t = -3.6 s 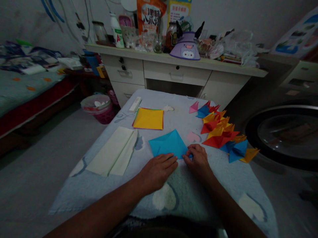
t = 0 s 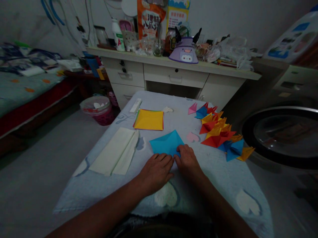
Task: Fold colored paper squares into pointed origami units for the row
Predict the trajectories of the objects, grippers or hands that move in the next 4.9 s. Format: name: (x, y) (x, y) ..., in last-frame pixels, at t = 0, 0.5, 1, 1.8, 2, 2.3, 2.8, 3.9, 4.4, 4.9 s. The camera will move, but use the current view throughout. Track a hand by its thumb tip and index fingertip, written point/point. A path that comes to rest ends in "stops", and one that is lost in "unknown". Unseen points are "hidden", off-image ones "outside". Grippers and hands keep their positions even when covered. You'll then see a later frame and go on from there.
blue paper square: (168, 144) (168, 146) (170, 147) (169, 145) (168, 144) (169, 142) (172, 144) (169, 150) stops
left hand: (173, 174)/(175, 160) (161, 176)/(163, 163) (157, 174)/(158, 163) (153, 167)/(157, 155) (149, 160)/(156, 146) (152, 149)/(159, 145) (158, 156)/(161, 156) (163, 170)/(165, 167) (165, 159)/(162, 159) (163, 155)/(158, 157)
right hand: (177, 155)/(176, 153) (173, 155)/(178, 149) (189, 153)/(194, 141) (168, 155)/(165, 139) (172, 155)/(166, 145) (185, 162)/(176, 159) (191, 166)/(186, 167) (187, 167)/(182, 165) (186, 164)/(184, 165) (185, 162)/(185, 165)

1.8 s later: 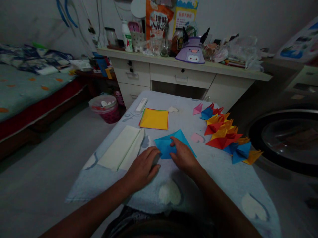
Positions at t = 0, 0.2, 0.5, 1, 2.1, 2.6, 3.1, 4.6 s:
left hand: (157, 165)/(161, 154) (153, 158)/(161, 145) (157, 148)/(164, 144) (162, 155)/(166, 155) (167, 168)/(169, 166) (169, 158)/(166, 158) (167, 154)/(162, 156) (173, 172)/(174, 162)
right hand: (172, 154)/(169, 139) (176, 155)/(170, 144) (189, 162)/(181, 159) (195, 166)/(190, 167) (190, 168)/(186, 165) (190, 164)/(188, 166) (188, 163)/(189, 165) (188, 162)/(190, 161)

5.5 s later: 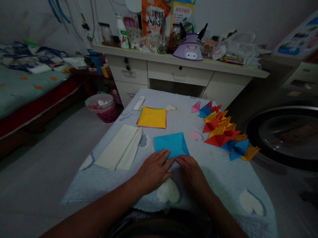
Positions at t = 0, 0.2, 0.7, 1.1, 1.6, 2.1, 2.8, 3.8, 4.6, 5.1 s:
left hand: (170, 174)/(174, 159) (166, 175)/(170, 160) (160, 172)/(161, 159) (159, 171)/(160, 159) (157, 170)/(157, 159) (156, 158)/(159, 152) (160, 141)/(164, 131) (162, 146)/(167, 144) (162, 155)/(172, 149) (169, 159)/(173, 154)
right hand: (182, 167)/(174, 160) (177, 168)/(171, 160) (172, 176)/(171, 160) (187, 180)/(185, 165) (194, 181)/(191, 166) (193, 158)/(192, 154) (192, 143)/(190, 138) (190, 158)/(185, 157) (192, 156)/(190, 157) (191, 156)/(187, 156)

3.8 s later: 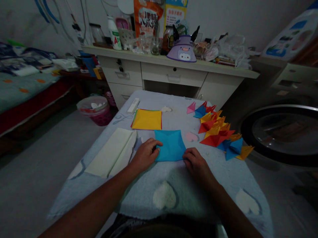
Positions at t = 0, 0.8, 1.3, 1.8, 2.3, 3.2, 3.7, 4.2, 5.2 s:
left hand: (158, 149)/(163, 147) (158, 158)/(168, 151) (166, 162)/(169, 157) (161, 159)/(171, 155) (167, 154)/(165, 155) (165, 149)/(159, 151) (164, 149)/(163, 146) (172, 167)/(175, 157) (171, 169)/(175, 158)
right hand: (187, 160)/(182, 159) (189, 158)/(186, 159) (187, 158)/(184, 158) (187, 158)/(184, 158) (188, 158)/(186, 159) (188, 155)/(189, 157) (187, 156)/(188, 157) (188, 155)/(188, 157) (186, 155)/(191, 154)

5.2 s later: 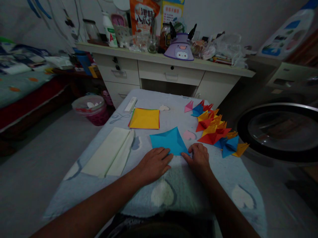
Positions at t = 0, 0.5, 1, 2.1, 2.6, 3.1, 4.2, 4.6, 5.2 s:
left hand: (169, 167)/(173, 156) (169, 167)/(173, 156) (169, 167)/(173, 157) (157, 168)/(158, 158) (156, 167)/(156, 158) (154, 166)/(155, 158) (153, 142)/(158, 130) (156, 144)/(158, 135) (156, 150)/(163, 149)
right hand: (184, 153)/(189, 153) (187, 153)/(189, 152) (198, 153)/(193, 149) (167, 170)/(165, 155) (184, 171)/(181, 158) (192, 170)/(189, 159) (169, 152)/(164, 152) (185, 156)/(179, 156) (188, 158)/(184, 157)

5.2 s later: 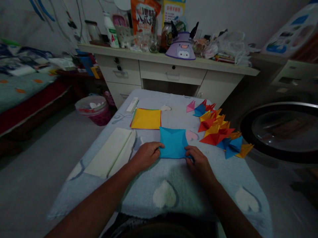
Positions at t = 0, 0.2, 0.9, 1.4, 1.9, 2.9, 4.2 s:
left hand: (158, 151)/(165, 149) (153, 153)/(164, 149) (160, 155)/(163, 154) (164, 159)/(172, 154) (165, 150)/(162, 150) (163, 146)/(159, 148) (174, 166)/(175, 153)

